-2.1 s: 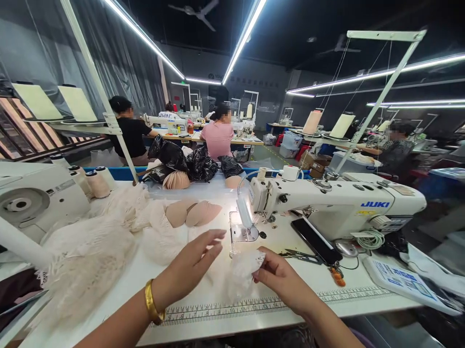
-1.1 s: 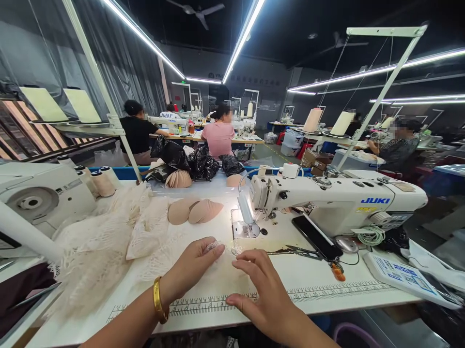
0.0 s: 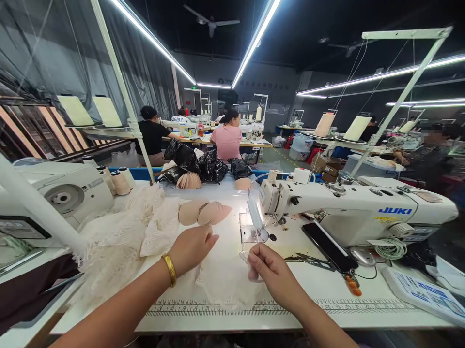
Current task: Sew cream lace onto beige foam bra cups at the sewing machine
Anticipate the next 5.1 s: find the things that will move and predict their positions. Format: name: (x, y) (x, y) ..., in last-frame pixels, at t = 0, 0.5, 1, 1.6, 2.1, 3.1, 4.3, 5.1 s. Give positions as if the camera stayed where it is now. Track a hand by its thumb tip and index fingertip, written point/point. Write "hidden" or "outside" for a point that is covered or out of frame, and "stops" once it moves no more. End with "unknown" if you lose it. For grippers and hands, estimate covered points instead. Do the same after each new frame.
cream lace piece: (227, 278) (232, 274) (248, 282) (239, 239) (250, 244) (254, 245) (256, 244) (250, 243)
beige foam bra cup: (215, 213) (217, 213) (233, 264) (237, 231) (251, 238) (255, 238) (255, 236) (251, 238)
left hand: (218, 237)/(208, 244) (210, 217)/(215, 211) (227, 252)/(221, 255) (222, 235)/(222, 236) (237, 246)/(241, 252) (251, 243)/(250, 251) unknown
right hand: (248, 253)/(253, 267) (249, 243)/(252, 257) (257, 237)/(248, 251) (259, 243)/(247, 242) (266, 245)/(256, 250) (269, 246)/(257, 245) (273, 245)/(261, 243) (255, 242)/(252, 232)

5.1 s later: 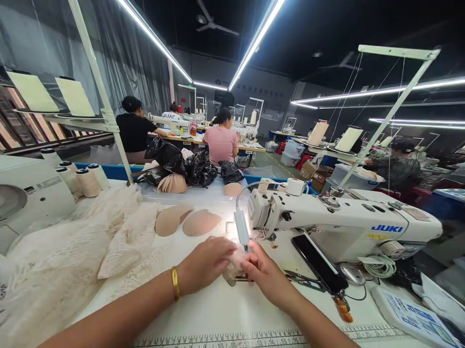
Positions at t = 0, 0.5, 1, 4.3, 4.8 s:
cream lace piece: (236, 261) (210, 288) (212, 305) (245, 279) (247, 276)
beige foam bra cup: (236, 257) (214, 341) (226, 343) (241, 257) (242, 256)
left hand: (222, 255)/(235, 253) (201, 312)/(212, 322) (222, 318)/(232, 295) (231, 265)/(233, 269) (232, 266)/(238, 266)
right hand: (241, 260)/(238, 247) (232, 305)/(229, 288) (249, 300)/(242, 271) unknown

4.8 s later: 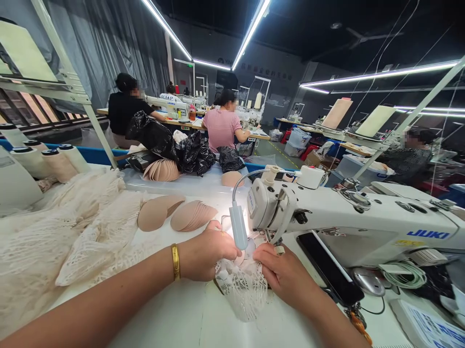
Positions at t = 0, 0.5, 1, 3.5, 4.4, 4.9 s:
cream lace piece: (242, 284) (244, 279) (236, 263) (244, 258) (245, 253) (242, 250)
left hand: (225, 272)/(232, 274) (227, 264)/(232, 266) (228, 277)/(225, 262) unknown
right hand: (270, 262)/(256, 265) (270, 250)/(260, 251) (243, 283)/(239, 264) (251, 269)/(241, 265) (257, 261)/(247, 255) (264, 251)/(263, 260)

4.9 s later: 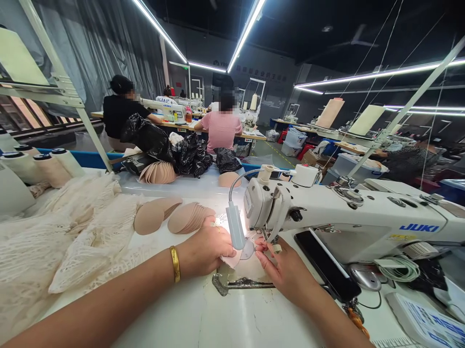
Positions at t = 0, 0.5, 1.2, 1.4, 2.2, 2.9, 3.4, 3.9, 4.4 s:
cream lace piece: (240, 249) (241, 250) (237, 253) (227, 237) (228, 232) (219, 219) stops
beige foam bra cup: (234, 255) (234, 258) (235, 260) (237, 262) (237, 259) (222, 222) stops
cream lace piece: hidden hidden hidden hidden hidden (78, 264) (185, 332) (216, 336) (183, 333)
left hand: (223, 253)/(228, 261) (224, 255)/(233, 262) (222, 259)/(230, 262) (224, 262)/(226, 267) (228, 253)/(227, 260) (127, 318)/(134, 319) (166, 311)/(174, 304) (113, 315)/(133, 279) (173, 304)/(166, 316)
right hand: (261, 251)/(261, 259) (261, 251)/(259, 255) (260, 257)/(254, 251) (256, 266)/(249, 268) (252, 261)/(244, 262) (249, 267)/(243, 267) (199, 324)/(194, 313) (224, 310)/(222, 306) (192, 334)/(203, 301)

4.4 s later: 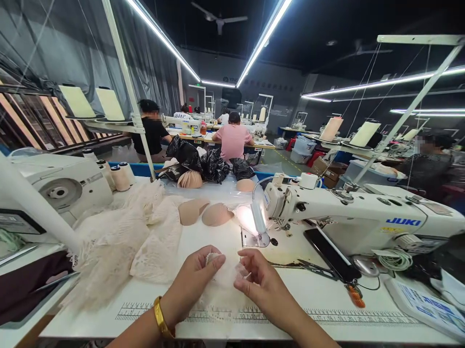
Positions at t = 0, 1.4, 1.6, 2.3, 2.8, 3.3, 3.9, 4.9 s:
cream lace piece: (225, 285) (226, 279) (229, 281) (230, 269) (239, 237) (239, 259) (245, 268) (247, 267)
beige foam bra cup: (191, 211) (223, 245) (223, 256) (236, 257) (239, 229) (247, 248) (254, 252) (256, 251)
left hand: (227, 254)/(218, 266) (219, 231)/(214, 234) (226, 239)/(223, 239) (239, 270)/(252, 250) (229, 236)/(226, 247) (237, 257)/(236, 257) (248, 255)/(247, 260) (251, 257)/(257, 256)
right hand: (237, 276)/(239, 262) (253, 239)/(244, 255) (242, 250)/(245, 256) (254, 265)/(253, 270) (263, 244)/(254, 250) (264, 245)/(256, 250) (272, 262)/(260, 267) (275, 262)/(260, 263)

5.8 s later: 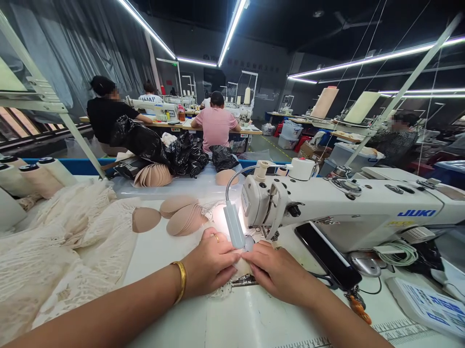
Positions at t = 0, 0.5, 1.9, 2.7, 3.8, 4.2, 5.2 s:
cream lace piece: (231, 271) (234, 267) (169, 315) (174, 333) (196, 309) (210, 306) outside
beige foam bra cup: (238, 261) (239, 257) outside outside (224, 334) (233, 323) (241, 332)
left hand: (233, 264)/(238, 265) (234, 257)/(236, 258) outside (187, 320)/(198, 288) (205, 308)/(218, 278) (217, 291)/(230, 283) outside
right hand: (255, 264)/(242, 263) (255, 258)/(241, 253) (203, 303)/(218, 270) outside/(240, 292) (239, 322)/(249, 270) (243, 316)/(253, 266) (245, 311)/(241, 274)

